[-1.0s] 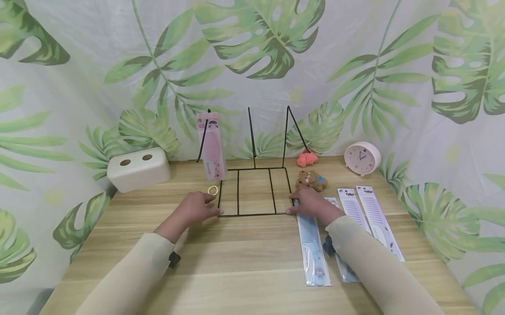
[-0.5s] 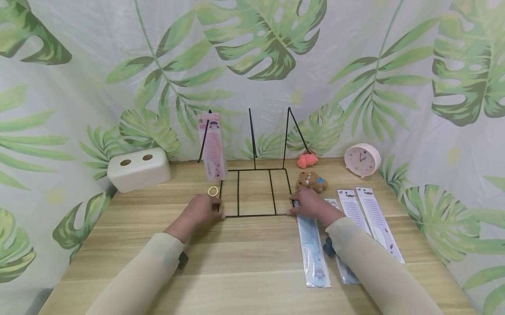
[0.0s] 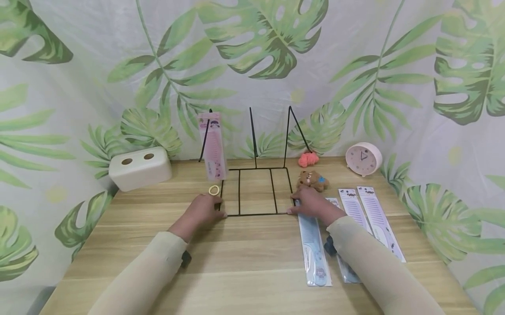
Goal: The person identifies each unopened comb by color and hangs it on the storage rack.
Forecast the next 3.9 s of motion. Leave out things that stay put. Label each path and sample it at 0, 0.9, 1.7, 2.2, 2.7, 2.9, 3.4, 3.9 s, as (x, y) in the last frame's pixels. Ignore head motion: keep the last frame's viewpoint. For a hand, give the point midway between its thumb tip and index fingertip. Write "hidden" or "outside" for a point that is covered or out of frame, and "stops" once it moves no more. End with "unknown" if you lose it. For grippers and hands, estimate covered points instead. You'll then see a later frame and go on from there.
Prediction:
packaged purple comb: (380, 222) (380, 222) (380, 222) (377, 223) (377, 222) (379, 218) (386, 195) (329, 187)
right hand: (279, 202) (279, 202) (337, 200) (365, 211) (368, 214) (374, 210) (380, 183) (325, 186)

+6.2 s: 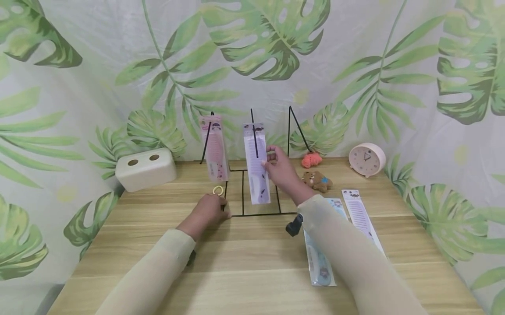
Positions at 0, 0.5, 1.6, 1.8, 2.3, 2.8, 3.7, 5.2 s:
packaged purple comb: (257, 164) (255, 149) (250, 147) stops
packaged purple comb: (363, 225) (363, 225) (363, 225) (363, 225) (363, 225) (363, 225) (363, 225) (377, 202)
right hand: (254, 157) (251, 147) (250, 147) (250, 147) (251, 149) (263, 163) (346, 208) (375, 192)

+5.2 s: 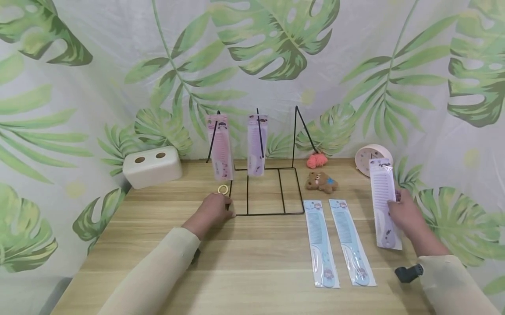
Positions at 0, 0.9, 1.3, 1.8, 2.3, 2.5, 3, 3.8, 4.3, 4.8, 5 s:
packaged purple comb: (385, 204) (360, 184) (318, 186) (278, 189) (276, 191) (275, 192) (268, 182) (261, 154) (258, 149) stops
right hand: (382, 194) (351, 187) (313, 187) (277, 189) (272, 189) (271, 189) (265, 177) (258, 153) stops

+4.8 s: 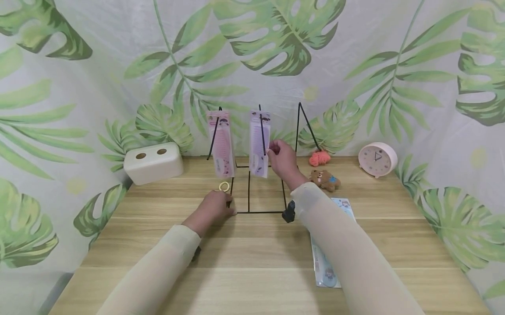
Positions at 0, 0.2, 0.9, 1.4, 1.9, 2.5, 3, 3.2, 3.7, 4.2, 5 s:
packaged blue comb: (346, 209) (346, 209) (346, 209) (346, 209) (346, 209) (358, 240) (371, 239) (376, 232) (381, 194) (362, 183) (317, 186)
right hand: (258, 149) (259, 148) (262, 149) (289, 174) (322, 211) (346, 218) (357, 221) (362, 211) (377, 177) (357, 175) (313, 178)

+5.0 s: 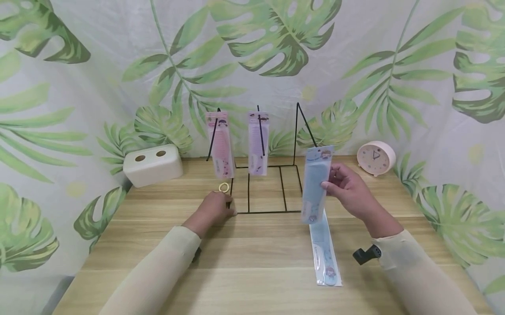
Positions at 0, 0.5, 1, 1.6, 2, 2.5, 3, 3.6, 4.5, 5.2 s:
packaged blue comb: (316, 186) (315, 183) (304, 160) (299, 144) (297, 141) stops
packaged blue comb: (322, 240) (322, 240) (322, 240) (322, 240) (322, 240) (322, 240) (322, 240) (322, 240) (334, 242) (345, 232)
right hand: (312, 177) (311, 174) (301, 147) (296, 135) (295, 139) (294, 139) (293, 139) (297, 159) (318, 225) (330, 221)

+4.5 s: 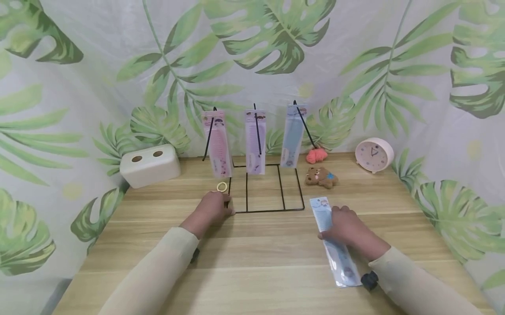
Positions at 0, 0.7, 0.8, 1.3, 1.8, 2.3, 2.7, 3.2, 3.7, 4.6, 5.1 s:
packaged blue comb: (333, 241) (343, 230) (345, 230) (348, 211) (339, 190) (316, 184) (315, 186) (315, 183) (310, 172) (298, 148) (295, 143)
right hand: (317, 224) (328, 219) (329, 217) (334, 199) (332, 184) (312, 180) (310, 180) (310, 179) (305, 162) (294, 140) (292, 139)

